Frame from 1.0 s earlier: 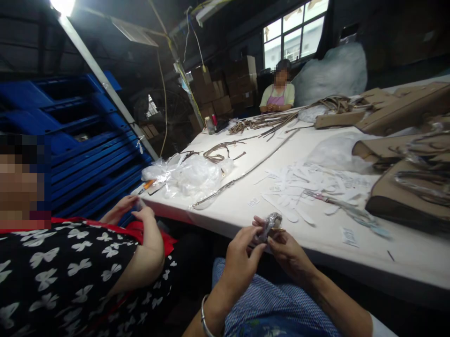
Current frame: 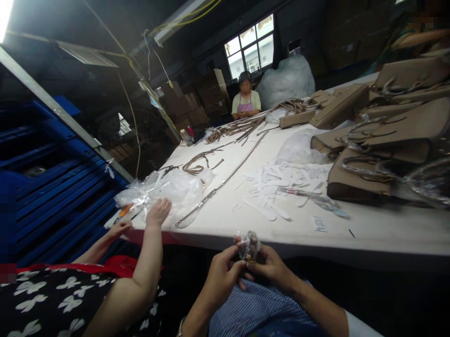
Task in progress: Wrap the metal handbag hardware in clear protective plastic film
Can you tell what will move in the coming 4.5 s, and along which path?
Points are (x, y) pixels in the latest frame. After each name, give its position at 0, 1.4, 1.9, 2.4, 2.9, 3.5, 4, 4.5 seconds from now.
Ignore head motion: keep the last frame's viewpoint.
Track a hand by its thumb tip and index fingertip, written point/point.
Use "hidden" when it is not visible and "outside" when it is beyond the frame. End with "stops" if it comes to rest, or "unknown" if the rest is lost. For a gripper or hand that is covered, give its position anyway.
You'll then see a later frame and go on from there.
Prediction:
brown strap with gold clasp in clear plastic sleeve: (249, 247) (242, 253) (239, 248) (241, 245) (239, 244) (239, 214) (242, 213) (241, 217)
left hand: (250, 260)/(251, 245) (243, 261)/(244, 250) (239, 255)/(242, 247) (239, 254)/(242, 245) (236, 252)/(238, 244) (236, 220)/(238, 214) (243, 219)/(244, 220) (242, 221)/(244, 221)
right hand: (247, 265)/(237, 241) (242, 253)/(234, 251) (242, 251)/(234, 254) (245, 252)/(236, 251) (241, 253)/(230, 247) (234, 222)/(232, 217) (240, 225)/(238, 221) (240, 225)/(237, 225)

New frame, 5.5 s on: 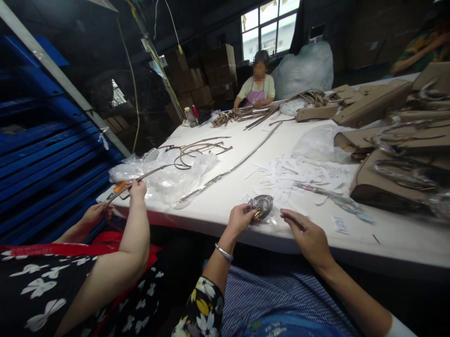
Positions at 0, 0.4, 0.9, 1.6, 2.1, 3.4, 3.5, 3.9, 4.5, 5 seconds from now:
brown strap with gold clasp in clear plastic sleeve: (261, 206) (263, 205) (263, 206) (267, 208) (268, 208) (257, 181) (266, 185) (267, 191) stops
thread snips with cloth tassel: (313, 188) (313, 188) (313, 188) (313, 188) (313, 188) (313, 188) (313, 188) (313, 188) (317, 183) (290, 213)
left hand: (257, 211)/(259, 210) (267, 213)/(272, 210) (269, 219)/(271, 211) (267, 217)/(270, 211) (266, 217)/(269, 211) (238, 183)/(239, 183) (249, 193)/(257, 203) (273, 207)/(269, 207) (261, 195)/(259, 190) (269, 194)/(268, 193)
right hand: (286, 219)/(280, 211) (278, 217)/(262, 205) (274, 214)/(265, 208) (274, 232)/(270, 233) (279, 239)/(274, 241) (270, 214)/(268, 214) (267, 222)/(264, 220) (311, 208)/(304, 203) (315, 183)/(310, 184) (290, 214)/(277, 213)

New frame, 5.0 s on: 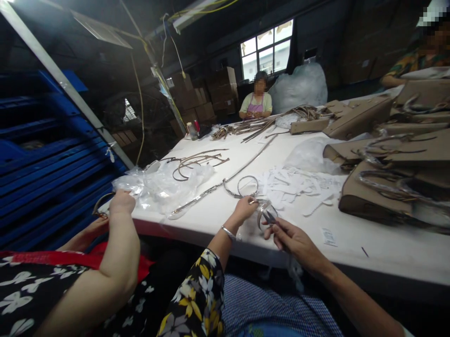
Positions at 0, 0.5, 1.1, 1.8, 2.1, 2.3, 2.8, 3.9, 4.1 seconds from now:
thread snips with cloth tassel: (273, 223) (260, 219) (250, 220) (243, 221) (241, 221) (243, 216) (246, 219) (226, 244) (225, 247)
left hand: (259, 205)/(259, 203) (243, 209)/(244, 201) (237, 209)/(238, 205) (239, 217)/(228, 198) (233, 219)/(222, 201) (214, 212)/(216, 205) (185, 208)/(185, 205) (211, 248)/(216, 247) (210, 248)/(216, 249)
right hand: (272, 224)/(263, 222) (261, 214)/(252, 221) (248, 216)/(245, 227) (238, 216)/(240, 227) (237, 219)/(238, 225) (240, 216)/(240, 219) (241, 215)/(242, 219) (223, 242)/(225, 247) (221, 246)/(225, 255)

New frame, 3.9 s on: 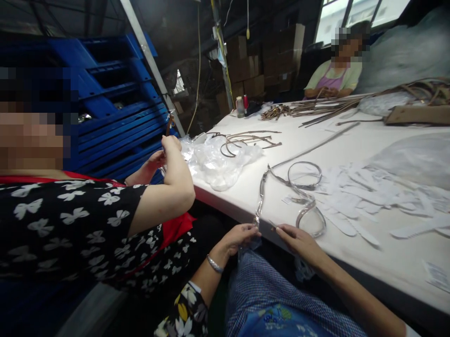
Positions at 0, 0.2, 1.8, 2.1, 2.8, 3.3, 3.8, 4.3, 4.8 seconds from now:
brown strap with gold clasp in clear plastic sleeve: (304, 194) (304, 194) (304, 194) (304, 194) (304, 194) (290, 185) outside (165, 215) (256, 274)
long brown strap in clear plastic sleeve: (283, 163) (281, 164) (296, 171) stops
thread snips with cloth tassel: (281, 231) (275, 233) hidden hidden (362, 202) (373, 215) stops
left hand: (260, 229)/(261, 229) (257, 228)/(259, 231) (209, 159)/(211, 161) (158, 125)/(159, 124) (264, 169)/(266, 171) (310, 169)/(311, 173) unknown

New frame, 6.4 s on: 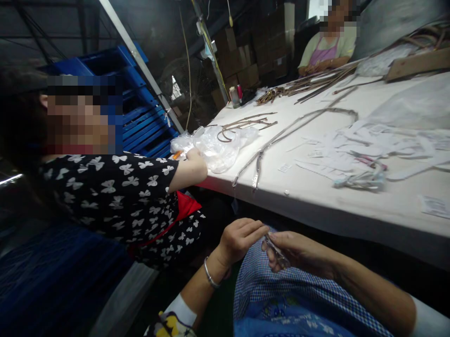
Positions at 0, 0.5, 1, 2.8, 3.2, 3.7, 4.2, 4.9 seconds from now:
brown strap with gold clasp in clear plastic sleeve: (272, 247) (271, 235) (284, 219) (267, 245) (282, 216) (265, 248) (269, 252) (279, 233)
left hand: (260, 235)/(270, 230) (252, 232)/(254, 229) (254, 236)/(262, 242) (264, 243)/(272, 241) (273, 252)/(282, 261) (247, 229)/(250, 234) (263, 246)/(269, 237) (258, 238)/(268, 253)
right hand: (270, 234)/(264, 249) (284, 238)/(283, 254) (296, 222)/(285, 222) (272, 236)/(263, 255) (283, 200)/(272, 188) (271, 252)/(275, 267) (268, 253)/(273, 276) (281, 244)/(271, 234)

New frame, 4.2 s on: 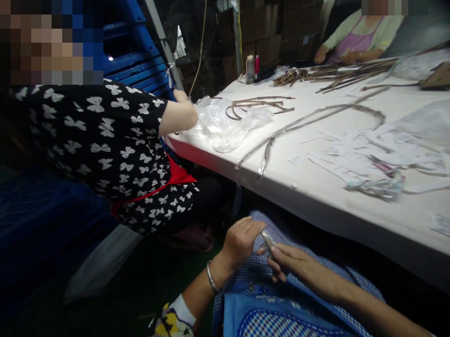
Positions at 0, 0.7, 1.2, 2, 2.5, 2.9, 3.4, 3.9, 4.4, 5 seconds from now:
brown strap with gold clasp in clear plastic sleeve: (268, 242) (283, 226) (284, 240) (289, 230) (287, 229) (287, 261) (301, 234) (326, 199) (309, 215) (318, 206)
left hand: (263, 235)/(269, 227) (265, 229)/(271, 245) (277, 246)/(280, 231) (271, 218)/(267, 237) (266, 222)/(264, 238) (270, 254)/(279, 238) (287, 223)/(297, 219) (303, 226)/(306, 243) (299, 221)/(304, 241) (304, 215)/(315, 203)
right hand: (273, 245)/(273, 267) (283, 237)/(272, 225) (292, 232)/(279, 244) (286, 248)/(289, 250) (282, 243)/(281, 241) (289, 261)/(290, 280) (316, 241)/(292, 243) (321, 211)/(312, 190) (302, 235)/(292, 209) (311, 215)/(305, 193)

